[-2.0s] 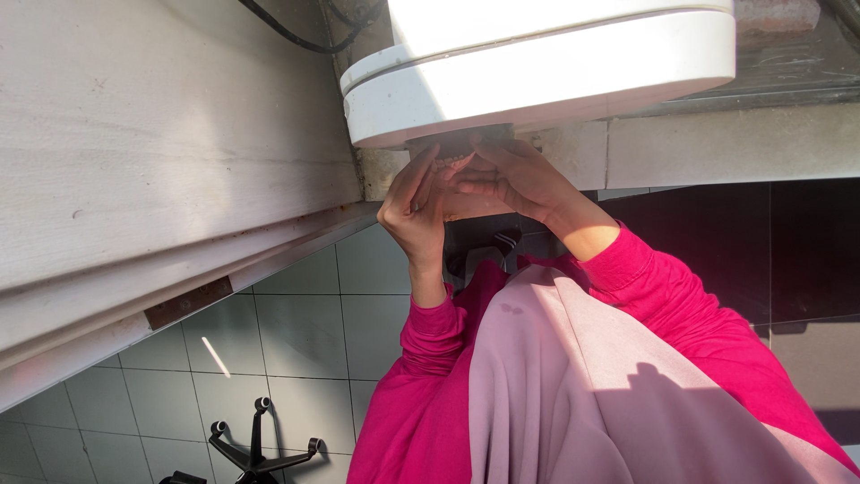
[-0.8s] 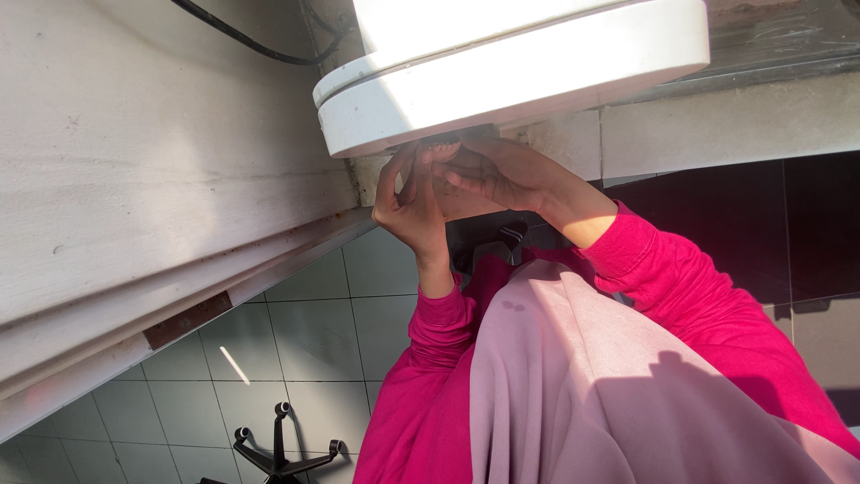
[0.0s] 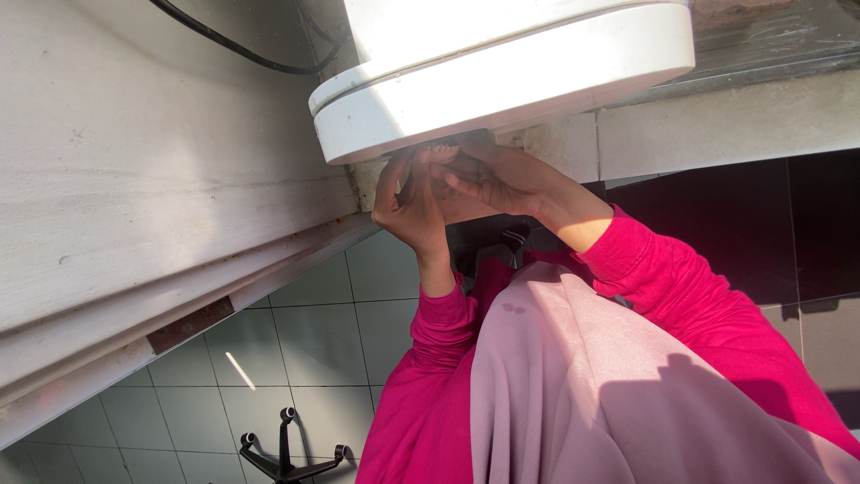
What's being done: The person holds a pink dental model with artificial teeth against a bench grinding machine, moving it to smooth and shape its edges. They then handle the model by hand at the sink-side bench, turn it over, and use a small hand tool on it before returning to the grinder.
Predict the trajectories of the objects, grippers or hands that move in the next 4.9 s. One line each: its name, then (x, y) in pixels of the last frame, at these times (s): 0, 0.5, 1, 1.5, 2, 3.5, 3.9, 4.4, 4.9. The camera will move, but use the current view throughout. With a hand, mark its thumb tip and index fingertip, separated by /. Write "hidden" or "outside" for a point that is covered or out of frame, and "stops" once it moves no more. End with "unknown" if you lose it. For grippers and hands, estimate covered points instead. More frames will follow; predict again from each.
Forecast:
pink upper dental model: (441, 153) (462, 206) (466, 241) (451, 249) (696, 230) outside outside outside hidden
left hand: (423, 157)/(412, 148) (440, 208)/(427, 198) (444, 235)/(434, 231) (425, 249)/(423, 240) (588, 206)/(601, 182) outside outside outside unknown
right hand: (463, 138)/(439, 148) (485, 220)/(471, 173) (481, 257)/(477, 212) (468, 265)/(466, 228) (738, 255)/(707, 202) outside outside unknown

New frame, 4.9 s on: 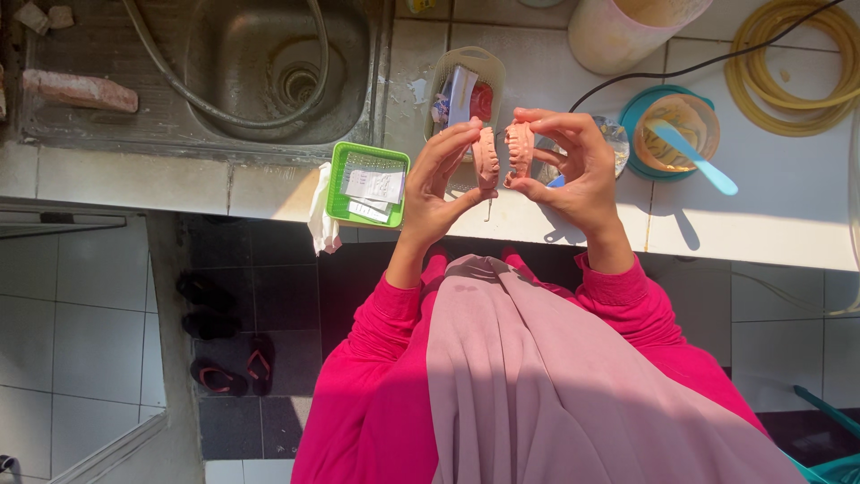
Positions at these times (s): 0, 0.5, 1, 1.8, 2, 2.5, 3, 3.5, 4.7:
pink upper dental model: (485, 157) (507, 169) (506, 158) (496, 136) (489, 130) (493, 141) (493, 140) (501, 143) (507, 150)
pink lower dental model with wire clasps: (519, 151) (531, 167) (532, 159) (520, 136) (513, 130) (519, 140) (522, 148) (520, 166) (514, 173)
left hand: (495, 195)/(474, 132) (509, 211)/(499, 152) (510, 206)/(501, 143) (505, 175)/(485, 105) (501, 171)/(481, 99) (493, 183)/(486, 103) (509, 186)/(488, 101) (498, 174)/(496, 115) (502, 190)/(499, 127)
right hand: (512, 187)/(538, 125) (525, 206)/(549, 146) (525, 206)/(551, 144) (524, 156)/(537, 107) (519, 158)/(531, 104) (511, 182)/(544, 119) (522, 175)/(544, 121) (539, 168)/(514, 117) (524, 178)/(505, 138)

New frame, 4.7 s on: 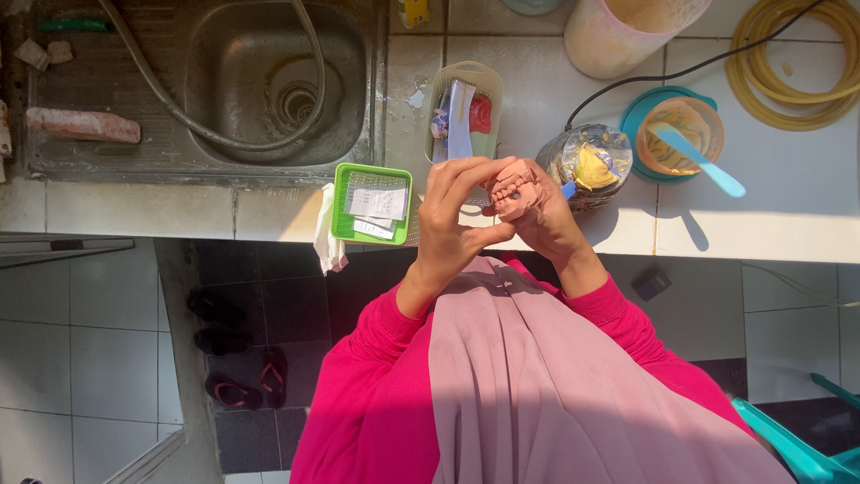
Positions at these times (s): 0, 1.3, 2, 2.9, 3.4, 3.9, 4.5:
pink upper dental model: (511, 180) (523, 187) (529, 187) (544, 178) (552, 165) (543, 188) (549, 198)
pink lower dental model with wire clasps: (519, 203) (525, 211) (532, 211) (536, 208) (523, 185) (517, 200) (516, 215)
left hand: (508, 221)/(503, 164) (523, 223)/(506, 168) (544, 220)/(539, 162) (553, 231)/(524, 144) (513, 197)/(508, 170) (515, 215)/(506, 179) (504, 224)/(506, 192)
right hand: (529, 206)/(508, 164) (537, 226)/(542, 164) (538, 217)/(539, 166) (541, 215)/(562, 163) (541, 216)/(579, 161) (553, 225)/(562, 166) (568, 232)/(563, 178)

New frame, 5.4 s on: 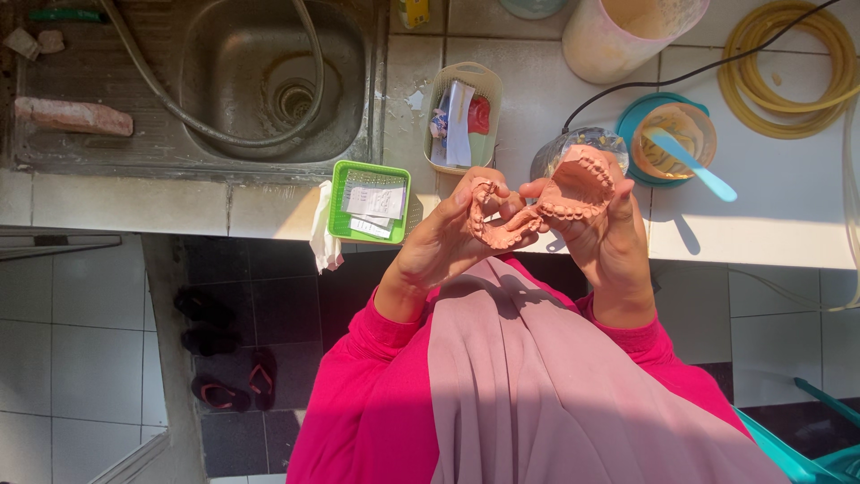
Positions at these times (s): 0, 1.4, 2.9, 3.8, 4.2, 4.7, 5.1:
pink upper dental model: (578, 184) (534, 174) (524, 236) (602, 202) (610, 226) (593, 241) (591, 243)
pink lower dental model with wire clasps: (500, 222) (478, 194) (478, 261) (527, 239) (552, 234) (563, 248) (560, 250)
left hand: (462, 189)/(496, 192) (527, 206)/(490, 179) (518, 255)/(483, 253) (496, 230)/(524, 227) (528, 245)/(537, 220) (547, 254)/(549, 220) (551, 255)/(548, 221)
right hand: (635, 183)/(573, 153) (556, 196)/(564, 149) (558, 229)/(555, 221) (628, 230)/(607, 160) (618, 253)/(625, 193) (591, 262)/(601, 216) (590, 264)/(599, 220)

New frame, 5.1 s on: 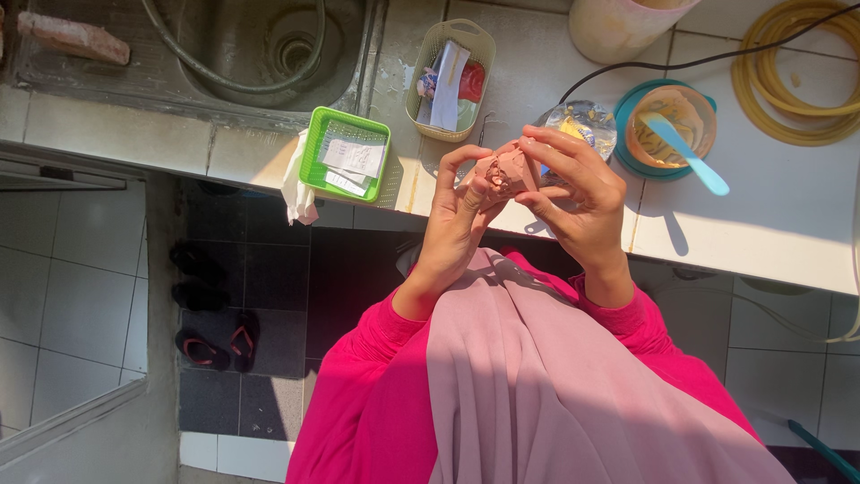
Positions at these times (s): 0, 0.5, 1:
pink upper dental model: (517, 168) (525, 172) (532, 180)
pink lower dental model with wire clasps: (490, 180) (498, 182) (504, 194)
left hand: (477, 181)/(484, 150) (494, 194)/(491, 157) (500, 207)/(494, 170)
right hand: (515, 193)/(528, 142) (525, 197)/(532, 145) (535, 209)/(547, 169)

